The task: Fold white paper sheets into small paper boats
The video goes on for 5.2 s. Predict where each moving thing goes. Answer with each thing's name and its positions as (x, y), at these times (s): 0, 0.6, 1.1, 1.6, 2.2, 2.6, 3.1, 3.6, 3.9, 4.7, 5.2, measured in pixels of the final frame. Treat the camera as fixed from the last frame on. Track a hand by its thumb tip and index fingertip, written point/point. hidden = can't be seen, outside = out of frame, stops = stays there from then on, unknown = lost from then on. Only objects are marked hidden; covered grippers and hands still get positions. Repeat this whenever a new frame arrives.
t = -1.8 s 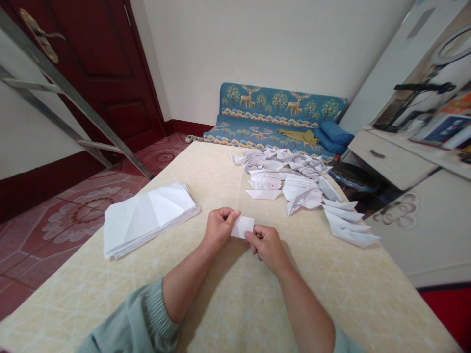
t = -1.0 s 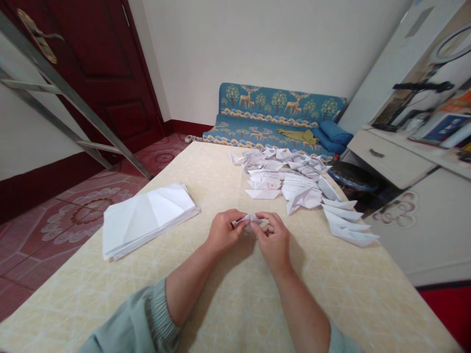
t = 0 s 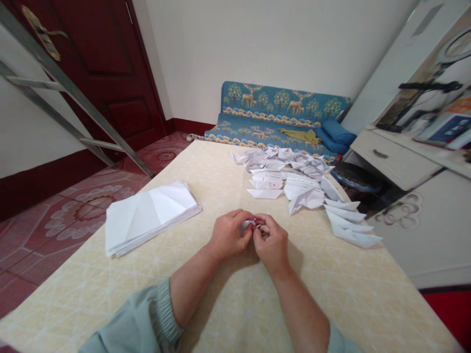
left hand: (250, 227)/(255, 223) (249, 227)/(253, 224) (247, 228)/(251, 226) (247, 227)/(251, 226) (243, 224)/(248, 222) (233, 213)/(235, 207) (247, 214)/(249, 212) (246, 214)/(251, 213) (253, 219)/(251, 211) (255, 221)/(253, 214) (249, 224)/(251, 220)
right hand: (258, 227)/(254, 217) (257, 229)/(252, 223) (254, 229)/(251, 224) (253, 228)/(253, 227) (260, 227)/(257, 225) (265, 225)/(261, 221) (264, 219)/(265, 222) (265, 229)/(259, 218) (259, 224)/(260, 223) (258, 222)/(258, 221) (254, 228)/(257, 222)

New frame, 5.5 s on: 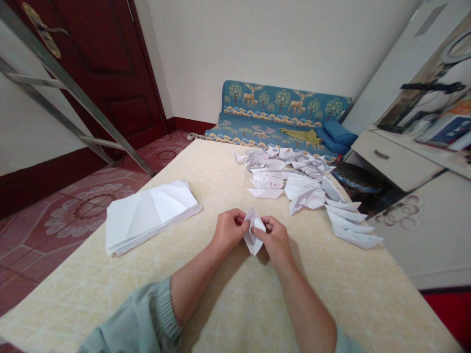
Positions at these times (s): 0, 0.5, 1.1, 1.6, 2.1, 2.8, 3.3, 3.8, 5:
white folded paper boat: (254, 231) (255, 232) (257, 231) (250, 218) (250, 217) (252, 217) (249, 218) (250, 218) (250, 227)
left hand: (248, 223)/(248, 223) (249, 222)/(247, 226) (253, 227)/(252, 218) (244, 219)/(238, 204) (244, 223)/(242, 205) (256, 230)/(254, 211) (255, 225)/(250, 215) (255, 223)/(249, 221) (250, 215)/(242, 228)
right hand: (254, 229)/(256, 224) (255, 224)/(256, 228) (260, 222)/(261, 221) (256, 224)/(261, 217) (252, 229)/(256, 216) (259, 228)/(262, 229) (256, 227)/(262, 230) (256, 225)/(256, 224) (251, 231)/(252, 234)

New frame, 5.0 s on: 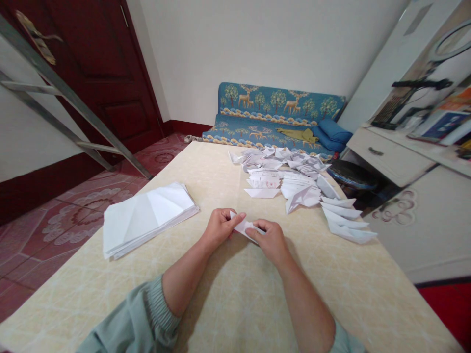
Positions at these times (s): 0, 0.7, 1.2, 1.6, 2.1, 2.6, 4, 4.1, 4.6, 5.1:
white folded paper boat: (246, 227) (250, 221) (251, 218) (255, 221) (255, 220) (249, 220) (249, 217) (247, 215) (242, 213) (240, 214)
left hand: (246, 214)/(238, 228) (246, 215)/(242, 224) (251, 219)/(247, 228) (255, 223)/(249, 233) (247, 215)/(244, 229) (236, 207)/(237, 226) (244, 212)/(244, 222) (244, 212)/(245, 219) (242, 211)/(243, 208) (247, 222)/(249, 224)
right hand: (248, 230)/(248, 234) (263, 220)/(262, 219) (253, 221)/(258, 213) (258, 217)/(259, 231) (268, 214)/(272, 231) (265, 215)/(266, 231) (271, 213)/(263, 219) (267, 215)/(261, 218) (258, 219)/(256, 220) (245, 229)/(248, 217)

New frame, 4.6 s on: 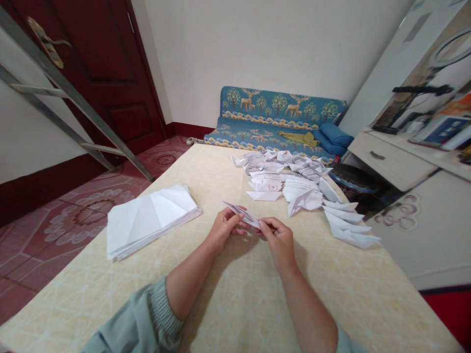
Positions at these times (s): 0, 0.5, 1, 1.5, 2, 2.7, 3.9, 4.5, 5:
white folded paper boat: (244, 216) (243, 217) (252, 218) (254, 220) (254, 220) (252, 217) (249, 214) (246, 221) (248, 217)
left hand: (244, 214)/(246, 210) (250, 225)/(251, 227) (253, 222)/(251, 222) (256, 224)/(255, 228) (241, 209)/(243, 225) (234, 205)/(239, 220) (254, 225)/(252, 226) (237, 208)/(237, 212) (244, 211)/(243, 206)
right hand: (261, 222)/(258, 223) (248, 231)/(250, 220) (256, 226)/(253, 234) (253, 226)/(253, 231) (263, 219)/(257, 232) (270, 217)/(265, 223) (255, 226)/(256, 236) (252, 231)/(258, 242) (253, 230)/(251, 231)

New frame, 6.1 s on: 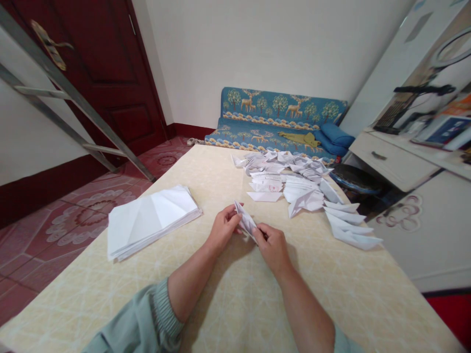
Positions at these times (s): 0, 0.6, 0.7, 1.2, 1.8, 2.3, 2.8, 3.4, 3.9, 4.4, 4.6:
white folded paper boat: (247, 222) (248, 216) (249, 215) (252, 220) (256, 223) (261, 228) stops
white folded paper boat: (305, 202) (305, 202) (305, 202) (305, 202) (305, 202) (301, 209) (266, 210) (259, 206) (259, 204) (262, 206) (265, 197)
left hand: (244, 214)/(245, 205) (245, 212)/(243, 209) (244, 211)/(242, 209) (246, 213)/(244, 216) (246, 216)/(247, 218) (251, 225)/(250, 222) stops
right hand: (255, 228)/(253, 238) (257, 225)/(258, 220) (257, 226)/(261, 216) (264, 223)/(264, 220) (299, 218)/(295, 204) (309, 203)/(302, 202) (273, 208)/(273, 211) (267, 211)/(263, 212) (265, 208)/(260, 209) (268, 208)/(268, 205) (269, 198)/(268, 198)

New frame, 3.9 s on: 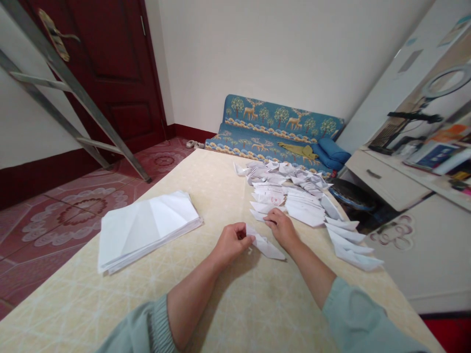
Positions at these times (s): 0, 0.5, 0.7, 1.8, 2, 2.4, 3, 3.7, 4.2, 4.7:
white folded paper boat: (265, 246) (266, 246) (266, 246) (260, 232) (256, 231) (298, 227) (311, 227) stops
white folded paper boat: (262, 217) (265, 218) (268, 210) stops
right hand: (268, 221)/(263, 222) (270, 221)/(270, 217) (271, 211)/(270, 210) (271, 217)/(270, 218) (267, 232)/(264, 231) (313, 227)/(308, 224) (247, 255)/(243, 246) (248, 256)/(242, 256) stops

